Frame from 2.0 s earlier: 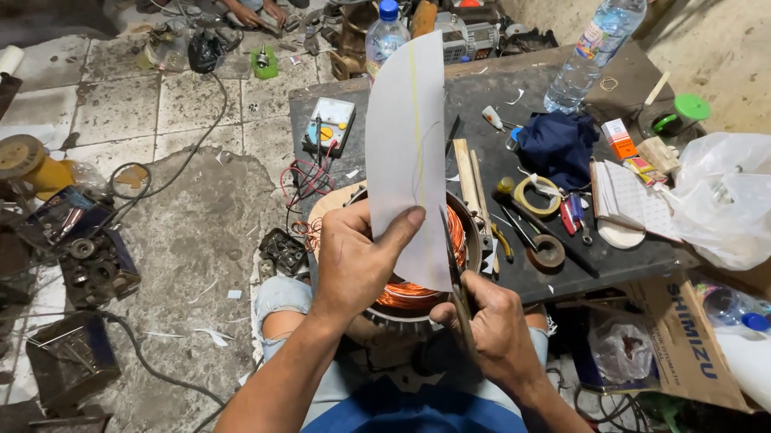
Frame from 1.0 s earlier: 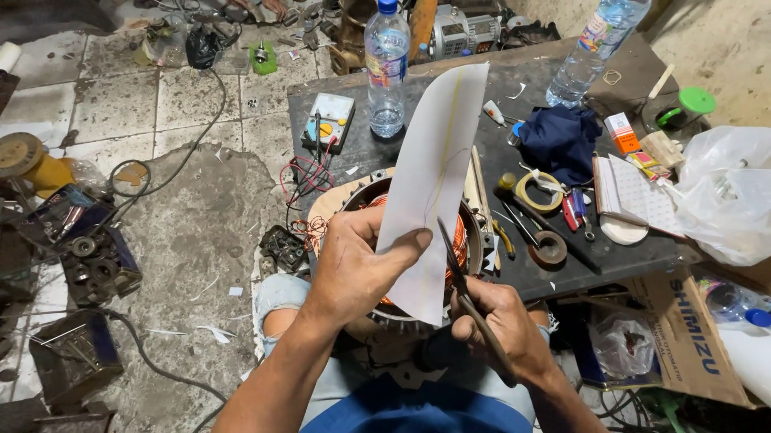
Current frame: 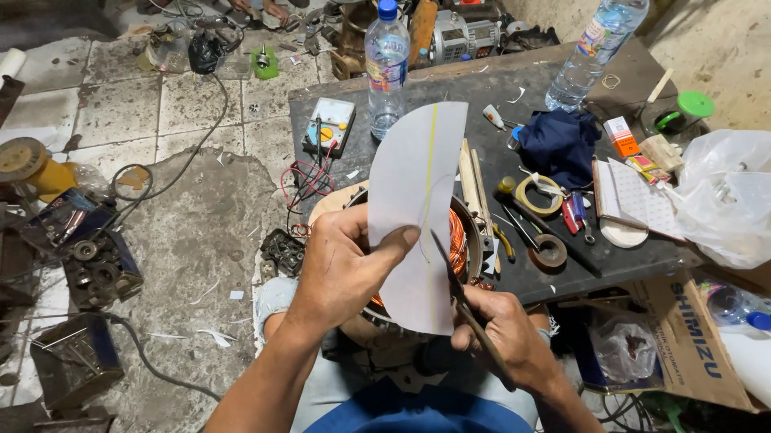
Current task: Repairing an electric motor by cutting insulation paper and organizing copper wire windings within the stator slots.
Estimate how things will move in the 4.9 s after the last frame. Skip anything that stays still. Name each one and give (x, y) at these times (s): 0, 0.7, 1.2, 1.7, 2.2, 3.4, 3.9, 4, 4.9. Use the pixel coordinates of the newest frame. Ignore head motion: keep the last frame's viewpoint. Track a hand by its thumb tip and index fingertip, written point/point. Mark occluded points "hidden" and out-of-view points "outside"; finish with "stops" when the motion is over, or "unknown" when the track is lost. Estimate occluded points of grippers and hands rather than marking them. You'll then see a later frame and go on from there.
white insulation paper with yellow stripe: (412, 216) (412, 225) (417, 232) (409, 236) (406, 233) (413, 276) (408, 279) (412, 282) (437, 308)
large dark metal scissors: (460, 301) (461, 304) (453, 253) (443, 246) (464, 307) (439, 263) (437, 269) (435, 268) (442, 263)
left hand: (414, 232)/(404, 249) (415, 238)/(417, 236) (419, 240)/(421, 240) (416, 243)/(404, 266) (412, 245)/(410, 242) (397, 236)/(395, 245) (397, 234)/(391, 246) (399, 239)/(395, 240) (409, 252)/(407, 253)
right hand: (454, 332)/(468, 333) (458, 332)/(455, 334) (469, 346)/(424, 301) (441, 313)/(439, 318) (437, 320)/(441, 321) (449, 314)/(459, 326) (448, 313)/(457, 330) (450, 314)/(458, 332) (457, 310)/(454, 322)

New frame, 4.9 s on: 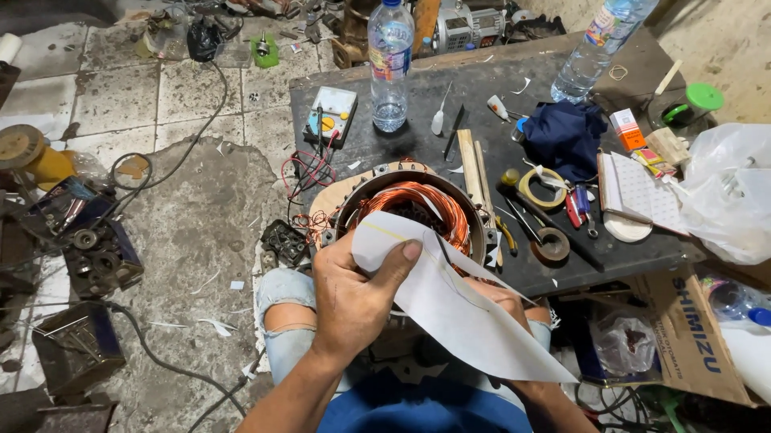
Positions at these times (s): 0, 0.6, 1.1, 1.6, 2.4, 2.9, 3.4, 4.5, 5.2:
white insulation paper with yellow stripe: (443, 302) (454, 306) (442, 294) (384, 284) (402, 313) (410, 311) (412, 311) (420, 323) (423, 307)
large dark metal scissors: (447, 256) (455, 254) (478, 276) (480, 302) (463, 312) (455, 307) (456, 308) (460, 305) (458, 292)
left hand: (416, 245)/(413, 245) (425, 249)/(422, 256) (413, 247)/(414, 253) (382, 234)/(380, 249) (399, 239)/(404, 226) (406, 243)/(409, 237) (407, 244)/(410, 237) (412, 241)/(417, 244) (412, 239)/(414, 247)
right hand: (462, 304)/(458, 316) (476, 303)/(486, 314) (484, 304)/(492, 321) (450, 312)/(487, 327) (440, 320)/(464, 337) (446, 319)/(459, 330) (441, 316)/(459, 333) (437, 310)/(458, 330) (449, 306)/(458, 319)

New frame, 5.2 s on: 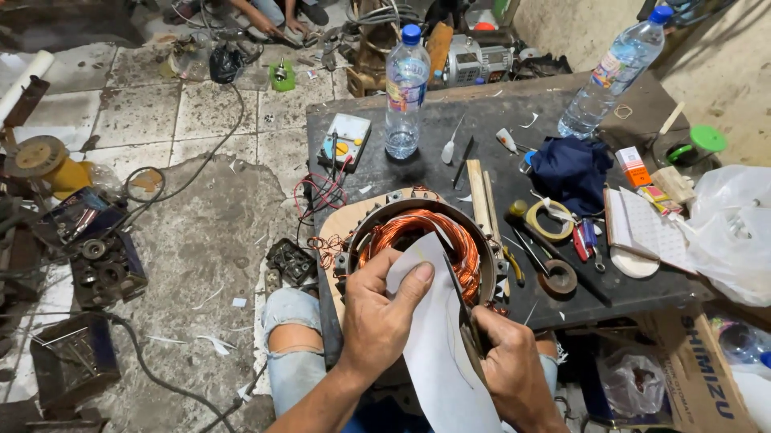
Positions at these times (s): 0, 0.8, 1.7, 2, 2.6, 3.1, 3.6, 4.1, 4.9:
white insulation paper with yellow stripe: (436, 337) (439, 357) (382, 303) (380, 288) stops
large dark metal scissors: (469, 322) (469, 331) (558, 281) (534, 277) (522, 253) (526, 253) (523, 256) (518, 259) (520, 266)
left hand: (428, 268)/(428, 276) (431, 283)/(424, 298) (355, 252)/(354, 263) (349, 245)/(350, 257) stops
right hand: (460, 336)/(468, 350) (456, 335)/(467, 348) (539, 287)/(555, 323) (524, 296)/(547, 320) (521, 293)/(529, 290) (529, 295)/(533, 292) (522, 287)/(529, 277) (518, 278)/(531, 266) (505, 314)/(506, 296)

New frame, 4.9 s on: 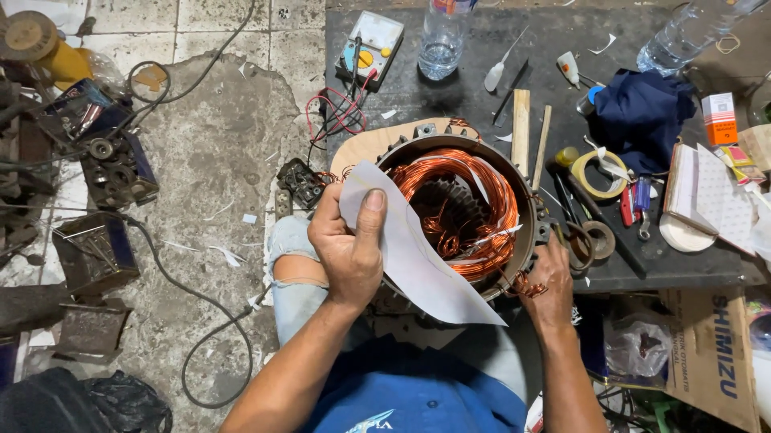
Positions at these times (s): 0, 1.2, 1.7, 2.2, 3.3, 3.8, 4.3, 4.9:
white insulation paper with yellow stripe: (407, 251) (429, 300) (457, 319) (452, 322) (662, 254) (675, 220) (691, 303) (716, 302)
left hand: (371, 193)/(371, 203) (397, 278)/(393, 271) (426, 297)/(421, 279) (429, 304)/(475, 267) (439, 259)/(437, 236) (464, 267)/(467, 253) (422, 245)/(440, 222) (421, 238)/(458, 213)
right hand: (529, 273)/(533, 255) (443, 334)/(482, 311) (480, 343)/(510, 325) (488, 327)/(495, 323) (654, 323)/(687, 305) (634, 346)/(702, 284) (742, 321)/(740, 325) (722, 316)/(720, 315)

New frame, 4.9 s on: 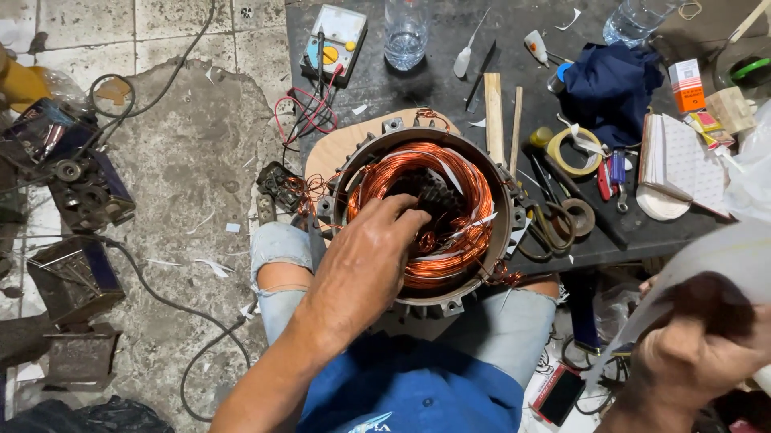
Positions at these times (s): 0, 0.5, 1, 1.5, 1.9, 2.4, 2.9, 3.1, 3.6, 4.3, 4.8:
white insulation paper with yellow stripe: (687, 271) (539, 236) (468, 174) (604, 158) (674, 184) (605, 193) (566, 219) (546, 216) (512, 205) (511, 199) (502, 197)
left hand: (390, 237)/(425, 208) (391, 185)/(397, 174) (388, 189)/(395, 181) (467, 257)/(458, 212) (508, 283)/(506, 282) (478, 314)/(475, 293) (489, 284)/(464, 219) (465, 272)/(467, 219) (463, 269)/(469, 223) stops
right hand: (693, 284)/(692, 283) (561, 221)/(551, 215) (473, 156)/(493, 174) (640, 103)/(641, 131) (720, 152)/(731, 141) (632, 170)/(630, 147) (577, 201)/(582, 195) (564, 203)/(574, 209) (534, 199)/(541, 204) (537, 195)/(540, 196) (524, 193)/(529, 192)

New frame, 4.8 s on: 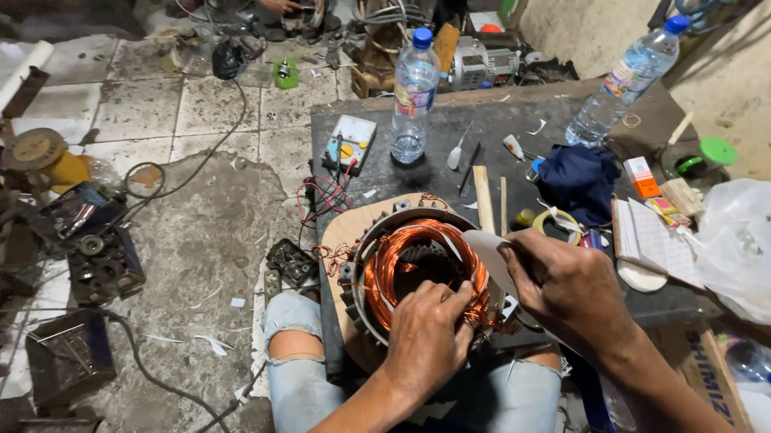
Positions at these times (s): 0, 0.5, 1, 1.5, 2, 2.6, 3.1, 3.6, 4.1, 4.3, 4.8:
white insulation paper with yellow stripe: (490, 257) (489, 254) (452, 253) hidden hidden hidden hidden (419, 237) (418, 244) (416, 238) (413, 244)
left hand: (467, 327)/(467, 283) (463, 324)/(466, 283) (461, 328)/(460, 288) (412, 276)/(409, 256) (413, 282)/(410, 276) (420, 285)/(417, 278) (411, 236)/(415, 237) (406, 239)/(403, 242) (396, 238)/(396, 245) (393, 239)/(390, 245) (391, 245)/(389, 248)
right hand: (507, 254)/(511, 253) (503, 250)/(507, 248) (460, 248)/(482, 257) (434, 255)/(440, 247) (435, 240)/(436, 246) (433, 235)/(433, 243) (444, 246)/(450, 258) (433, 247)/(435, 252) (436, 236)/(440, 251) (435, 232)/(438, 245) (434, 248)/(435, 254)

